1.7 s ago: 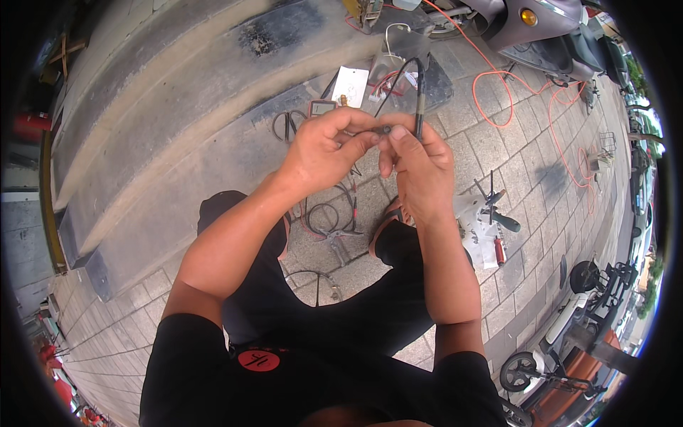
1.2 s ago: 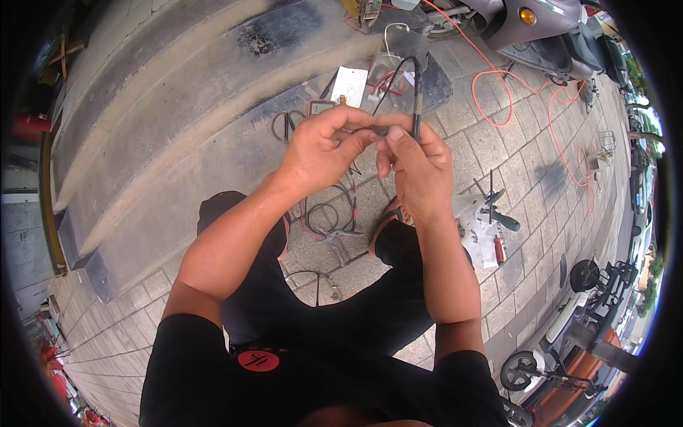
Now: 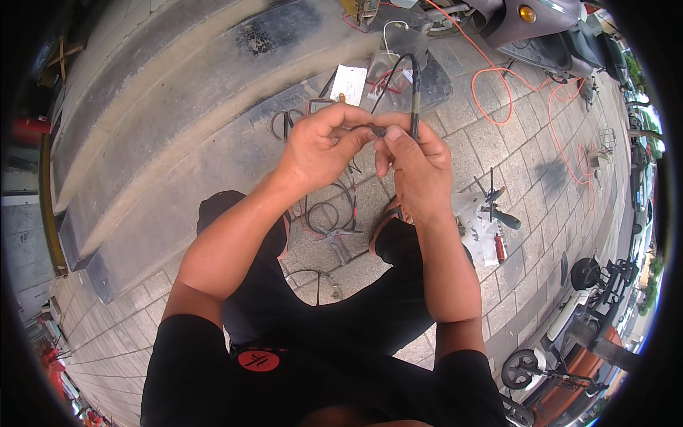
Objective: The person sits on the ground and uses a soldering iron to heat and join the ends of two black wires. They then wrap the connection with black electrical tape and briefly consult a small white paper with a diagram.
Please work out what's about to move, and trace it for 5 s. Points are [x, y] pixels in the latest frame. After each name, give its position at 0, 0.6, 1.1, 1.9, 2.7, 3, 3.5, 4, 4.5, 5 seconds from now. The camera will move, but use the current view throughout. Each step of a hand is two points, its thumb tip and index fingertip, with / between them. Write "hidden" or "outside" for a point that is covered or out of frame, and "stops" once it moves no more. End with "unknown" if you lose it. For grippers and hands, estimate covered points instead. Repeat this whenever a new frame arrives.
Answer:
left hand: [367, 135]/[369, 120] [367, 135]/[368, 120] [366, 135]/[368, 120] [365, 135]/[368, 121] [369, 142]/[369, 134] [369, 143]/[369, 134] [368, 143]/[367, 136] [369, 143]/[368, 137] [366, 147]/[367, 140] [368, 142]/[370, 135]

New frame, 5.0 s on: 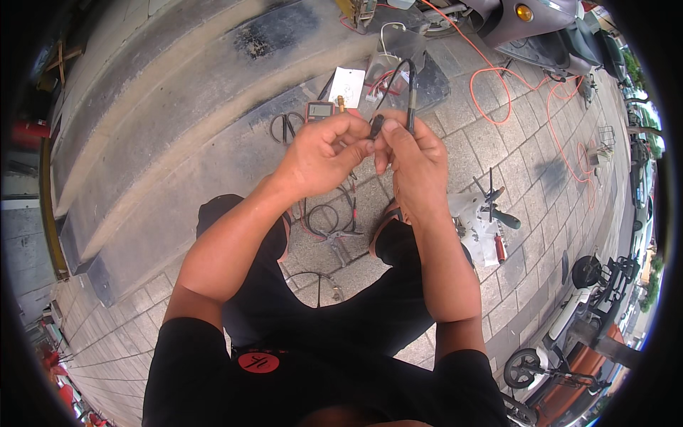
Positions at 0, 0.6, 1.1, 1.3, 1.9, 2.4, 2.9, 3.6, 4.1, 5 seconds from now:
black cable with connector plug: [376, 127] [371, 129] [368, 130] [368, 129] [373, 125] [372, 124] [366, 128] [345, 124] [353, 119] [338, 116]
black multimeter test probe: [411, 102] [407, 104] [406, 104] [407, 104] [408, 103] [407, 102] [401, 102] [385, 99] [434, 103] [441, 116]
left hand: [366, 145]/[368, 138] [359, 133]/[368, 118] [353, 127]/[369, 115] [353, 127]/[371, 115] [354, 132]/[368, 118] [347, 128]/[359, 116] [349, 132]/[366, 116] [356, 131]/[362, 128] [355, 131]/[362, 123] [354, 126]/[361, 113]
right hand: [391, 123]/[377, 117] [384, 127]/[368, 117] [384, 126]/[370, 118] [385, 126]/[371, 118] [390, 123]/[375, 117] [388, 121]/[374, 117] [381, 122]/[366, 118] [360, 119]/[348, 117] [425, 88]/[400, 95] [421, 98]/[397, 92]

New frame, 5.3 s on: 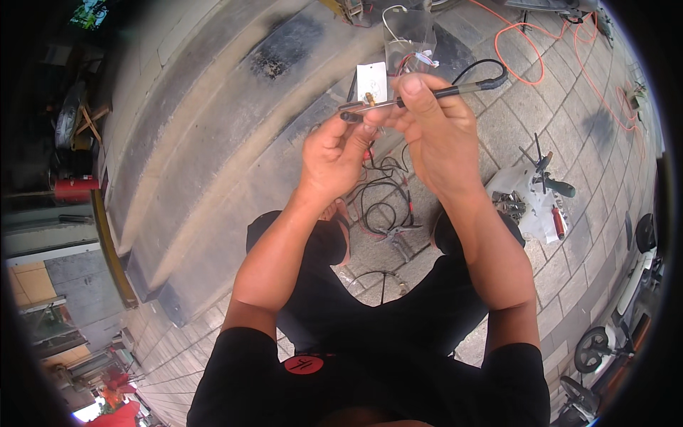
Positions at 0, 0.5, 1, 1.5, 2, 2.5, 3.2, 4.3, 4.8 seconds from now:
black cable with connector plug: [352, 117] [359, 117] [365, 119] [371, 121] stops
right hand: [412, 81]/[393, 79] [420, 79]/[404, 82] [419, 79]/[401, 87] stops

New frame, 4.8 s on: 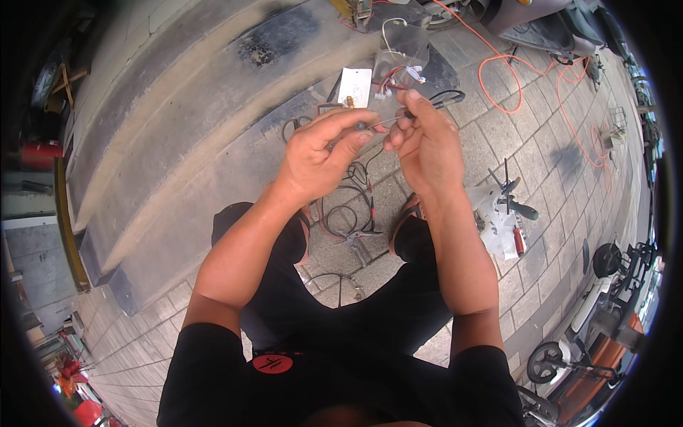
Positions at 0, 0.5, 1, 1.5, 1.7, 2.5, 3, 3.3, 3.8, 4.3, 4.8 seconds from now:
black cable with connector plug: [361, 126] [361, 127] [361, 127] [361, 126] [362, 126] [362, 127] [363, 127] [357, 121] [358, 121] [358, 122] [337, 104]
left hand: [365, 137]/[372, 116] [363, 136]/[373, 117] [368, 137]/[373, 119] [368, 137]/[372, 119] [368, 137]/[372, 118] [369, 138]/[373, 119] [368, 136]/[373, 119] [363, 132]/[369, 111] [363, 130]/[371, 113] [364, 130]/[371, 114] [339, 103]/[354, 95]

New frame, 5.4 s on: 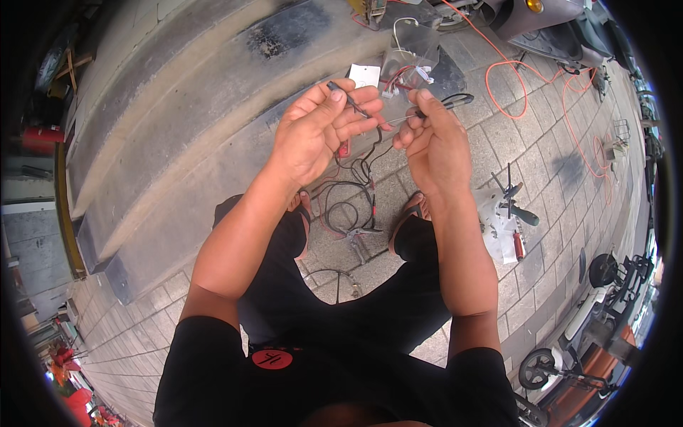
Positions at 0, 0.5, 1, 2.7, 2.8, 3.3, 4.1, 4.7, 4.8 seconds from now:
black cable with connector plug: [338, 92] [336, 91] [335, 90] [311, 114] [307, 110] [320, 126] [296, 70] [308, 72] [308, 72]
black multimeter test probe: [442, 108] [441, 107] [441, 108] [424, 154] [420, 162] [399, 200] [387, 134] [386, 127] [391, 128]
left hand: [335, 89]/[355, 85] [336, 89]/[351, 86] [336, 89]/[350, 88] [322, 79]/[326, 66] [312, 71]/[319, 65] [336, 92]/[338, 79] [289, 82]/[310, 69] [300, 87]/[321, 72] [300, 87]/[321, 72]
right hand: [430, 93]/[407, 96] [428, 92]/[406, 96] [429, 92]/[407, 97] [423, 145]/[428, 141] [416, 152]/[421, 150] [407, 178]/[409, 173] [398, 185]/[414, 189] [392, 178]/[390, 181] [409, 179]/[417, 182]

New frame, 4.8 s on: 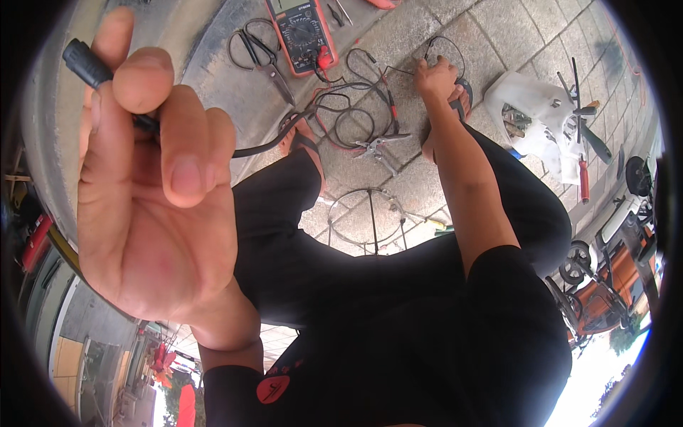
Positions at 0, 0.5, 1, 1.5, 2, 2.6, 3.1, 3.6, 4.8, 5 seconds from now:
black cable with connector plug: [90, 66] [84, 69] [213, 152] [330, 124] [346, 122] [358, 123] [352, 112] [381, 138] [192, 168] [152, 193]
red multimeter test probe: [394, 115] [395, 115] [409, 139] [391, 296] [377, 313] [376, 361] [406, 373] [548, 12] [434, 197] [430, 184]
left hand: [98, 122]/[138, 10] [94, 131]/[136, 6] [130, 72]/outside [376, 134]/[362, 127] [384, 129]/[372, 128] [382, 139]/[374, 135] [377, 126]/[369, 121] [404, 146]/[396, 152] [178, 143]/[196, 106] [132, 168]/[158, 180]
right hand: [430, 60]/[442, 62] [379, 80]/[391, 78] [407, 76]/[404, 75] [407, 156]/[395, 154] [377, 191]/[366, 184] [408, 251]/[389, 240] [469, 212]/[440, 186] unknown

